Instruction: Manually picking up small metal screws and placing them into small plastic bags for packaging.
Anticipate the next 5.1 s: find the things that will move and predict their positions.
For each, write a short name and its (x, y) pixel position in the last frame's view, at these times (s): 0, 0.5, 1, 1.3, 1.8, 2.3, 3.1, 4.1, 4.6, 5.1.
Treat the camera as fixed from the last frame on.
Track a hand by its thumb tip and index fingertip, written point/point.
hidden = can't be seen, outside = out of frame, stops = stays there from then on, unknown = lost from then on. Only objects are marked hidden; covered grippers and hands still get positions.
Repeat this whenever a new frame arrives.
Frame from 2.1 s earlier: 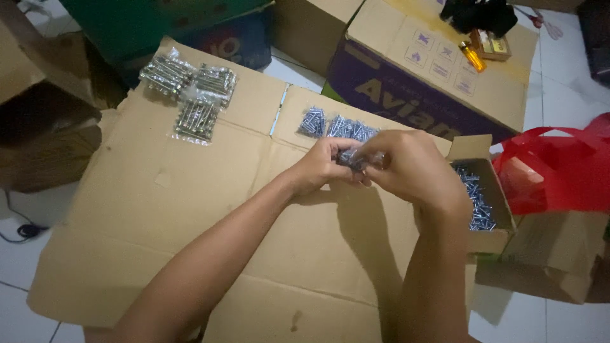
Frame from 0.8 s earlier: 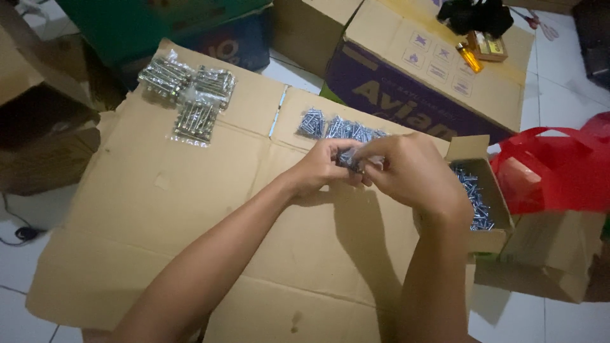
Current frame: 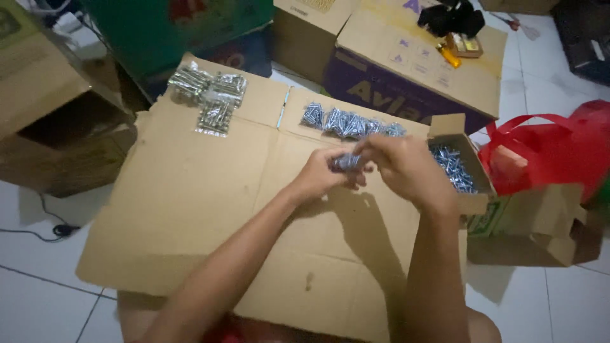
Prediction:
small clear plastic bag of screws: (346, 163) (344, 179) (353, 177) (361, 177) (420, 211) (396, 240) (387, 240) (360, 222) stops
small metal screw: hidden hidden hidden hidden hidden hidden (430, 234) (406, 217) (394, 226) (379, 234)
left hand: (363, 183)/(365, 158) (371, 196)/(362, 174) (379, 198)/(369, 176) (381, 191)/(374, 176) (442, 239)/(439, 206) (413, 267)/(417, 236) (409, 274)/(409, 240) (368, 249)/(379, 211) (361, 245)/(378, 205) (360, 244)/(376, 209)
right hand: (372, 155)/(360, 159) (373, 232)/(377, 218) (379, 239)/(383, 226) (386, 242)/(389, 230) (503, 244)/(513, 235) (497, 196)/(505, 191) (441, 244)/(432, 230) (423, 219)/(416, 218) (410, 226)/(402, 229) (398, 242)/(386, 234)

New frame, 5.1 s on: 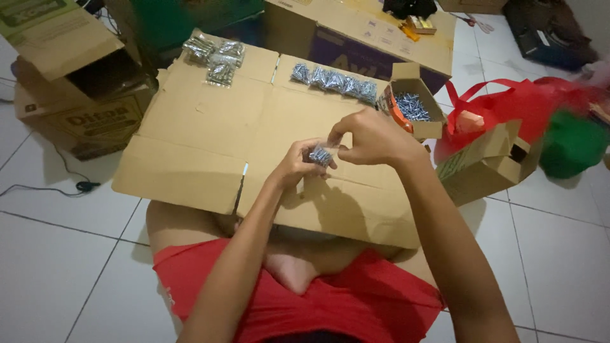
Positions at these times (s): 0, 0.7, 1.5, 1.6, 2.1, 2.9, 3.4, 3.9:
left hand: (324, 171)/(334, 147) (324, 173)/(333, 156) (330, 174)/(333, 156) (331, 175)/(335, 157) (330, 177)/(336, 161) (335, 172)/(338, 151) stops
right hand: (343, 149)/(336, 147) (341, 156)/(335, 157) (335, 156)/(345, 160) (334, 153)/(344, 162) (337, 148)/(343, 161) (403, 107)/(409, 100) (405, 114)/(408, 113) (361, 127)/(351, 122)

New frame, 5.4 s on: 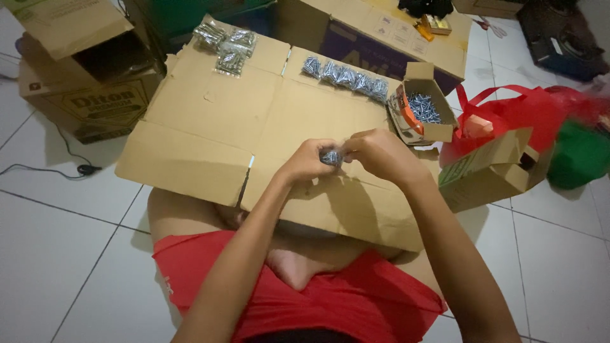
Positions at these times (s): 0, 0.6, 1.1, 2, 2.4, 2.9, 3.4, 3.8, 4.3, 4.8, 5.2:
small metal screw: hidden hidden hidden hidden (417, 102) (353, 135) (353, 137) (347, 144) hidden hidden hidden
right hand: (352, 157)/(351, 160) (346, 156)/(352, 163) (344, 156)/(345, 157) (408, 110)/(411, 109) (420, 106)/(422, 100) (358, 133)/(361, 123) (363, 139)/(355, 131) (360, 146)/(353, 143) (362, 152)/(357, 153) (358, 159)/(348, 156) (348, 165)/(341, 161)

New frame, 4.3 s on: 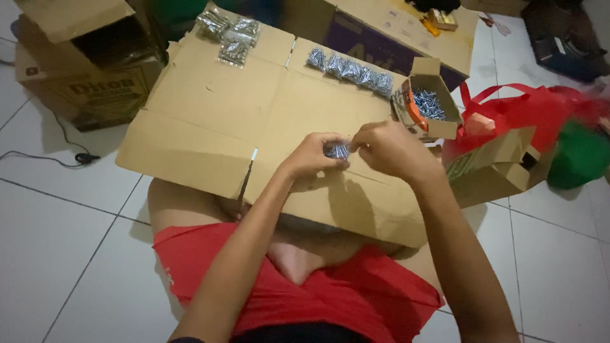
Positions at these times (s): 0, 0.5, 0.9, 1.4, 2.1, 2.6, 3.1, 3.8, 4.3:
small metal screw: hidden hidden hidden hidden hidden hidden hidden (351, 130) (341, 145)
right hand: (367, 150)/(361, 152) (362, 158)/(352, 154) (352, 163)/(344, 159) (346, 152)/(343, 150) (398, 95)/(399, 89) (414, 112)/(418, 110) (422, 106)/(426, 104) (363, 130)/(358, 129) (353, 154)/(345, 150)

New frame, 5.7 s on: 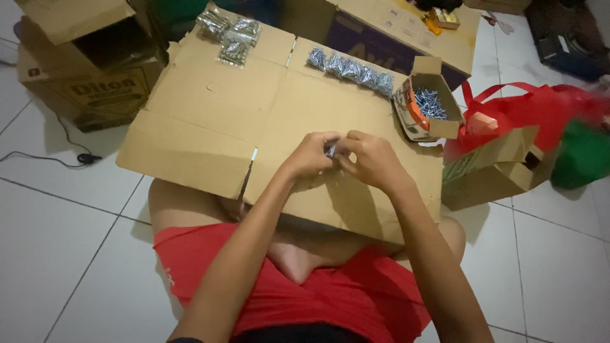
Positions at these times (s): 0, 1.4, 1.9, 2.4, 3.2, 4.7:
left hand: (341, 169)/(349, 151) (346, 162)/(340, 134) (347, 165)/(344, 137) (345, 165)/(346, 136) (344, 164)/(347, 137) (348, 169)/(352, 144)
right hand: (338, 158)/(345, 156) (412, 98)/(412, 92) (353, 154)/(350, 147) (354, 149)/(348, 142) (352, 156)/(343, 147) (422, 113)/(423, 111)

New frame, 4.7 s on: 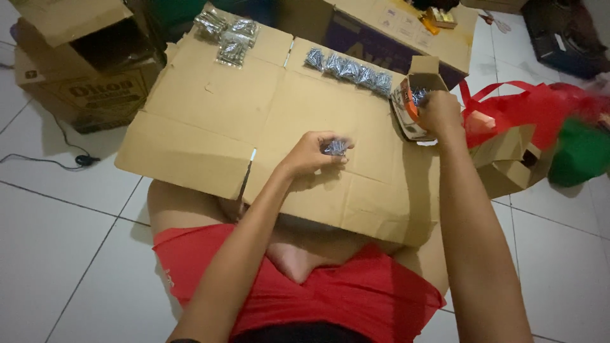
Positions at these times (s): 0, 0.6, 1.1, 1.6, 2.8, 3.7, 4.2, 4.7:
small metal screw: hidden (378, 137) (353, 144) (340, 150) hidden hidden hidden hidden
right hand: (420, 112)/(422, 110) (377, 140)/(372, 131) (366, 145)/(358, 142) (349, 156)/(345, 158) (346, 155)/(342, 156) (354, 141)/(357, 143) (417, 107)/(418, 103) (410, 106)/(411, 99)

